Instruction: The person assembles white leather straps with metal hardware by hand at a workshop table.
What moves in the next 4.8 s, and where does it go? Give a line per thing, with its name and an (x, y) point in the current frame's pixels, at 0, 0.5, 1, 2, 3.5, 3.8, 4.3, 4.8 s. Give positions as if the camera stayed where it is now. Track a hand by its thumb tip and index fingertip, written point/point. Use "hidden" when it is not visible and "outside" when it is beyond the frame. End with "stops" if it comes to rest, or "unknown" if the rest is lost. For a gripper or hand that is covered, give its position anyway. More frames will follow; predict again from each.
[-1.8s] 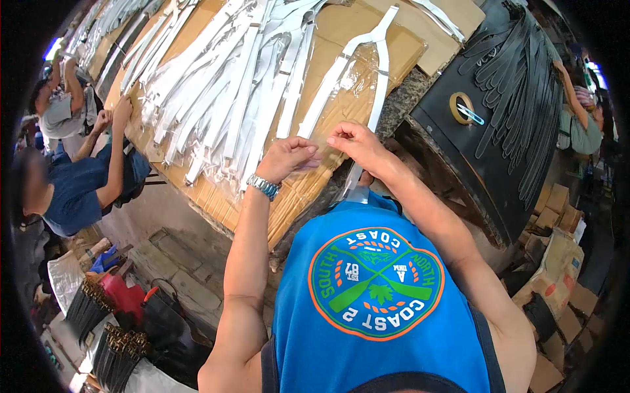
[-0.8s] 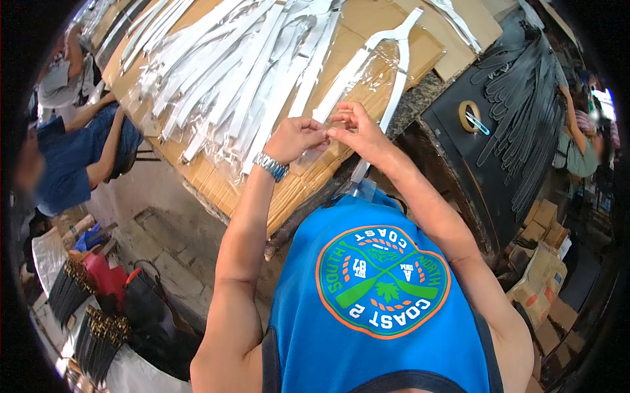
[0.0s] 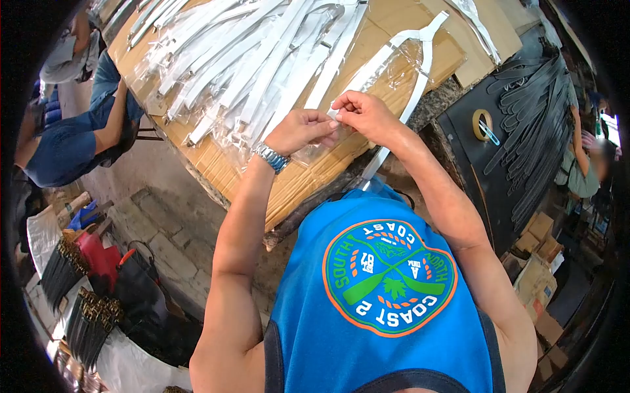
white Y-shaped strap in clear plastic sleeves: (394, 75) (391, 77) (397, 73) (394, 79) (393, 81) (392, 82) (391, 82) (382, 84)
left hand: (334, 128)/(333, 127) (302, 154)/(298, 149) (307, 161)/(300, 154) (305, 164)/(296, 154) (298, 160)/(292, 151) (359, 195)/(368, 178) (312, 183)/(311, 181) (293, 208)/(290, 207)
right hand: (338, 116)/(336, 112) (336, 115)/(334, 108) (335, 122)/(333, 116) (336, 123)/(332, 106) (408, 129)/(415, 122) (394, 137)/(396, 139) (393, 127)/(396, 134) (396, 109)/(395, 116)

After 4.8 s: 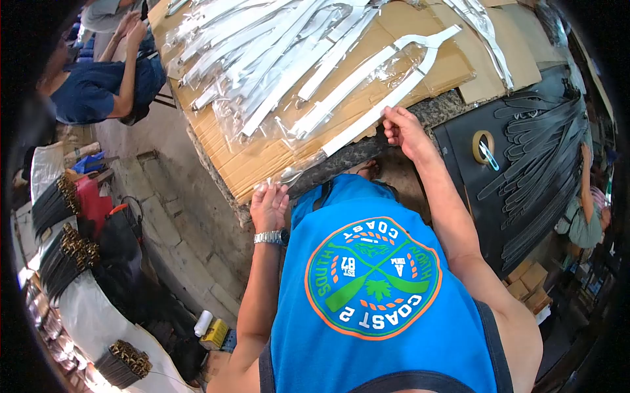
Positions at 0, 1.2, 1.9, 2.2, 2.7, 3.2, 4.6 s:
white Y-shaped strap in clear plastic sleeves: (379, 84) (373, 79) (371, 80) (371, 76) (370, 76) (377, 74) (378, 69)
left hand: (270, 185)/(268, 185) (272, 194)/(271, 197) (300, 131)/(307, 138) (307, 170)/(296, 150) (304, 173)/(306, 166) (311, 164)/(309, 157) (334, 139)/(336, 133)
right hand: (387, 107)/(387, 115) (370, 122)/(370, 94) (332, 141)/(331, 135) (357, 141)/(361, 132) (308, 173)/(307, 153) (349, 141)/(350, 134) (352, 131)/(358, 107)

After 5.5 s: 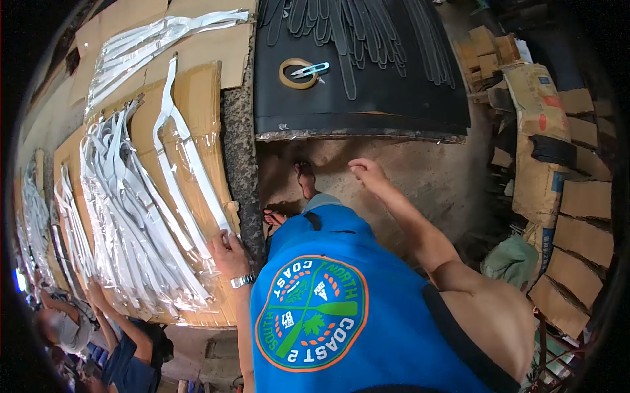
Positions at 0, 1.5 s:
right hand: (351, 168)/(348, 164) (336, 136)/(335, 138)

